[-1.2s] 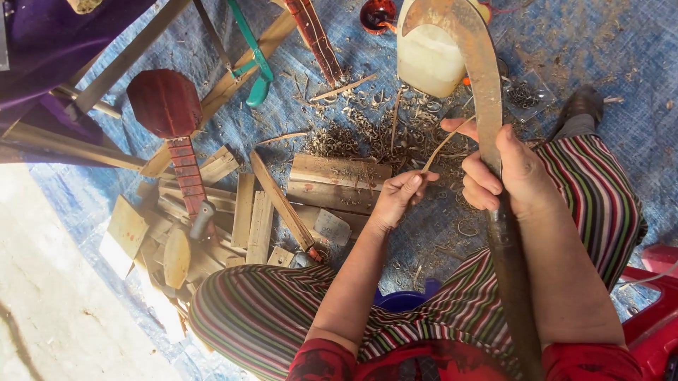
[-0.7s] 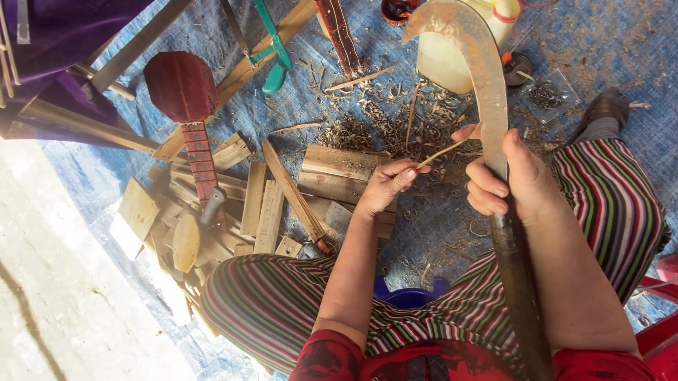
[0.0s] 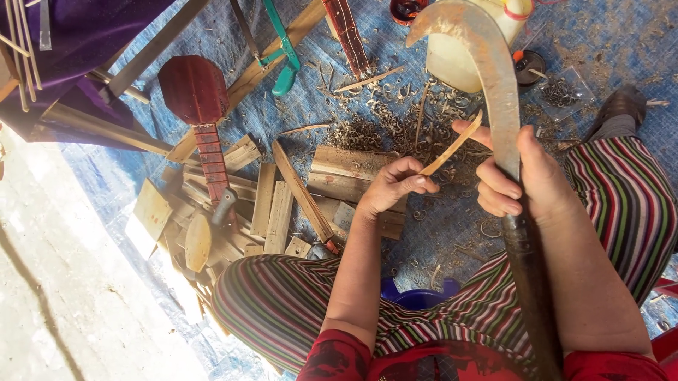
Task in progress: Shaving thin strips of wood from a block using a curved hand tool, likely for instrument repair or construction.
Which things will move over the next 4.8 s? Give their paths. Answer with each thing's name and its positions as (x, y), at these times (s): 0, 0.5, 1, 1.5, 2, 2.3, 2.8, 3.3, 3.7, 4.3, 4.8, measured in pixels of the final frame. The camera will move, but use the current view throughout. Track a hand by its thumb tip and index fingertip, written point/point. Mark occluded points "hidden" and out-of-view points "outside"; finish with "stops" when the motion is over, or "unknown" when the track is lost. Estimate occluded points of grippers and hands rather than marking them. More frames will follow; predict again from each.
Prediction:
curved billhook knife with dark handle: (512, 196) (500, 197) (496, 198) (473, 205) (454, 215) (448, 218) (437, 217) (434, 217) stops
thin wood strip: (453, 147) (455, 145) (443, 147) (438, 150) (413, 146) (408, 151) (396, 149) (396, 155) (397, 156) (394, 159) (390, 159)
left hand: (423, 180)/(423, 176) (438, 174)/(447, 172) (426, 165)/(431, 161) (434, 171)/(429, 150) (422, 158)/(415, 159) (413, 156)/(407, 160) (400, 153)/(393, 152) (394, 165)/(393, 155) (395, 163)/(397, 155) (396, 171)/(394, 161) (393, 168)/(393, 167)
right hand: (534, 127)/(455, 126) (523, 126)/(452, 119) (514, 124)/(451, 120) (473, 134)/(445, 177) (442, 159)/(411, 149) (432, 163)/(405, 148) (407, 152)/(397, 143) (405, 156)/(392, 145) (406, 163)/(396, 147) (396, 165)/(394, 152) (391, 162)/(389, 151)

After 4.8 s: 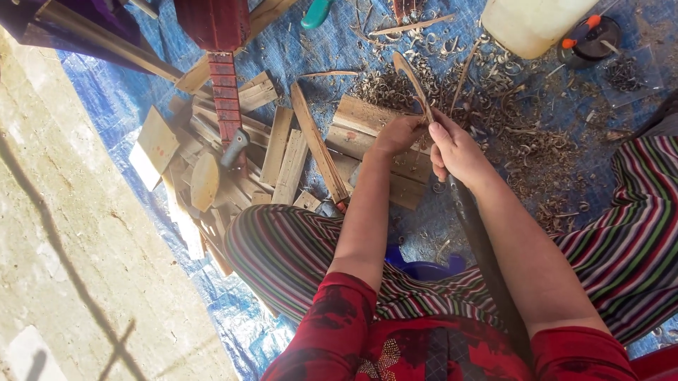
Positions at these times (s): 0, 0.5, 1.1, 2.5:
curved billhook knife with dark handle: (461, 194) (458, 202) (459, 198) (522, 209)
thin wood strip: (425, 121) (436, 110) (455, 125) (546, 107)
left hand: (426, 131)/(426, 130) (418, 141)/(409, 121) (394, 148)/(389, 116) (458, 154)/(466, 148)
right hand: (432, 123)/(430, 111) (429, 133)/(430, 126) (435, 131)/(441, 112) (518, 139)/(503, 135)

